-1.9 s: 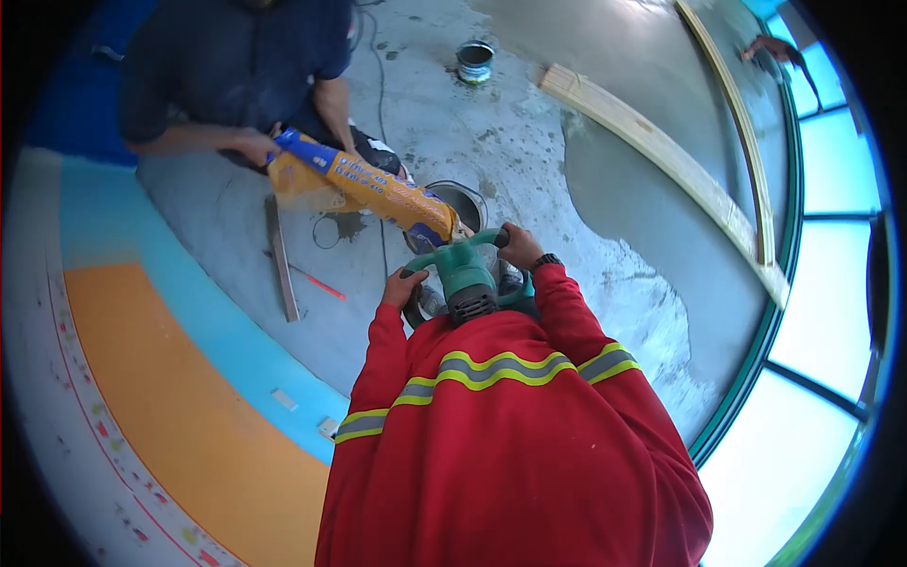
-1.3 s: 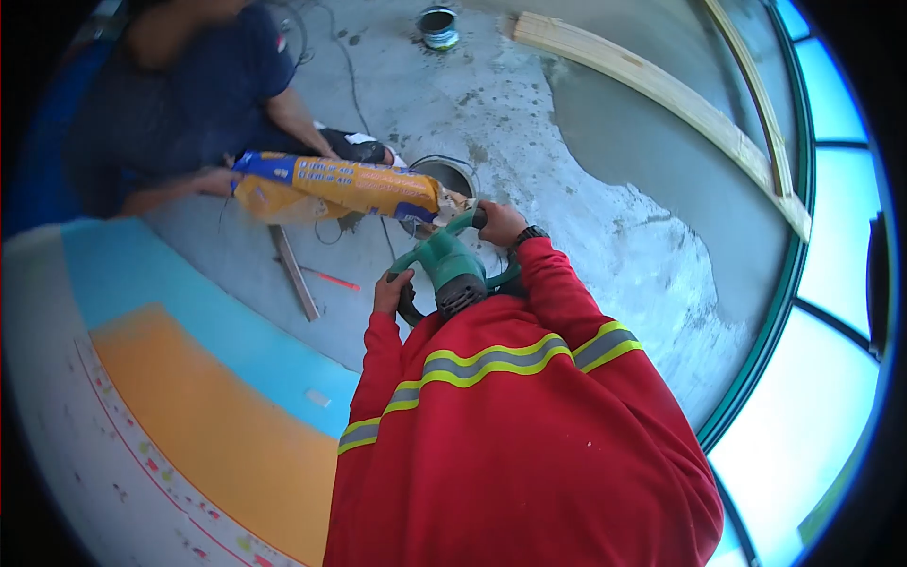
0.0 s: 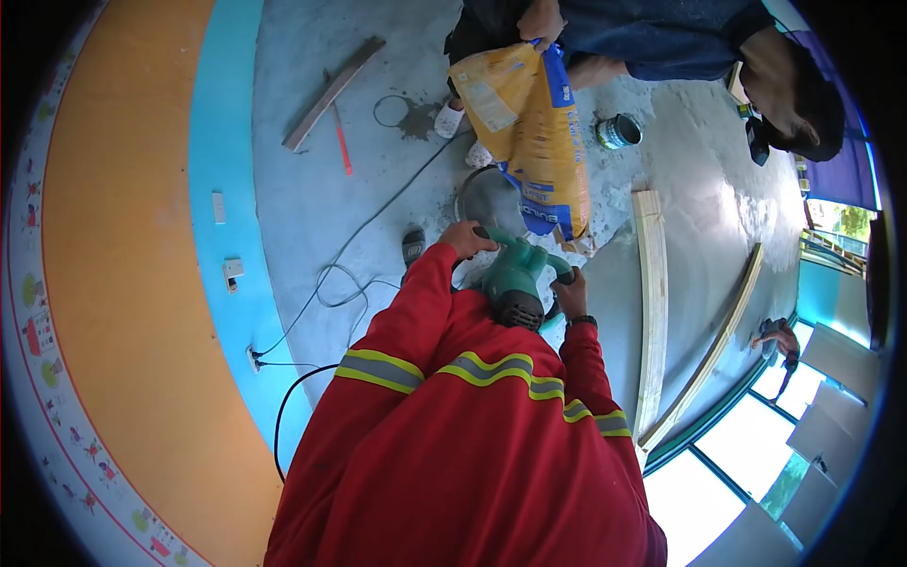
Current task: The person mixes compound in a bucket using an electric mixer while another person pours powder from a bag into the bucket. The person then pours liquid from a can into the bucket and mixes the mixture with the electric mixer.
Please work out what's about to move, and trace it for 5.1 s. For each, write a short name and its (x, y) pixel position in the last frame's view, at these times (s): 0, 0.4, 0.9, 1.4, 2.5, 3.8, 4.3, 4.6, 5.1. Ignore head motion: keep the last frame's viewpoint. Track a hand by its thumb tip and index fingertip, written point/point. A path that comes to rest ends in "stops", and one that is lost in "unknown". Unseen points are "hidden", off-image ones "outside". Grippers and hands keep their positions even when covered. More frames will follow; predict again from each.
right hand: (553, 285)/(561, 273) (557, 283)/(564, 271) (557, 280)/(563, 271) (554, 281)/(560, 269) (556, 280)/(563, 270) (555, 275)/(562, 266) (553, 274)/(560, 264) (554, 271)/(560, 260) (558, 267)/(565, 255)

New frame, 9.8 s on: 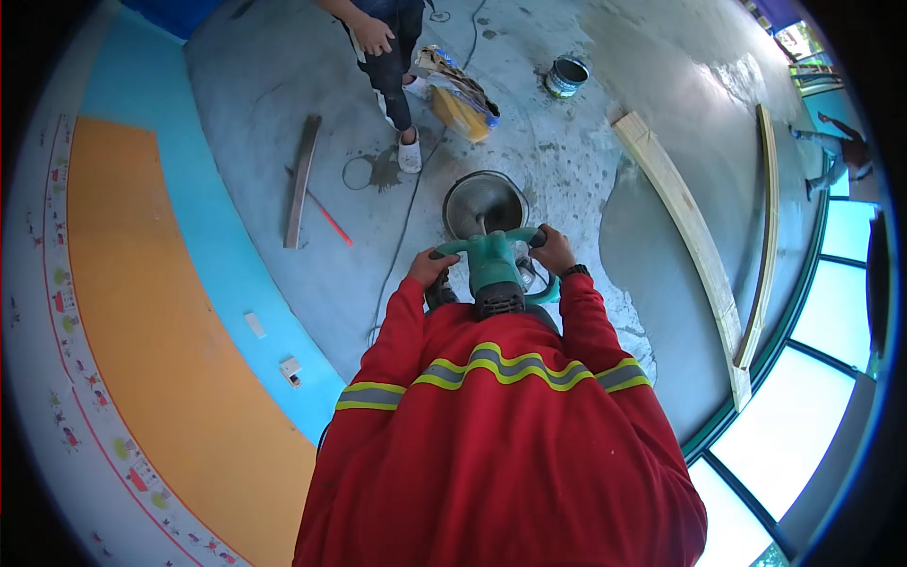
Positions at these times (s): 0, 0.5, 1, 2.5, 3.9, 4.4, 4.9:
green electric mixer: (493, 268) (513, 269) (519, 273) (520, 267) stops
left hand: (458, 257)/(450, 258) (480, 254)/(471, 255) (453, 235)/(473, 263) (458, 246)/(471, 273) (453, 247)/(464, 274) stops
right hand: (533, 248)/(537, 234) (551, 254)/(555, 241) (558, 261)/(561, 248) (557, 252)/(560, 239) stops

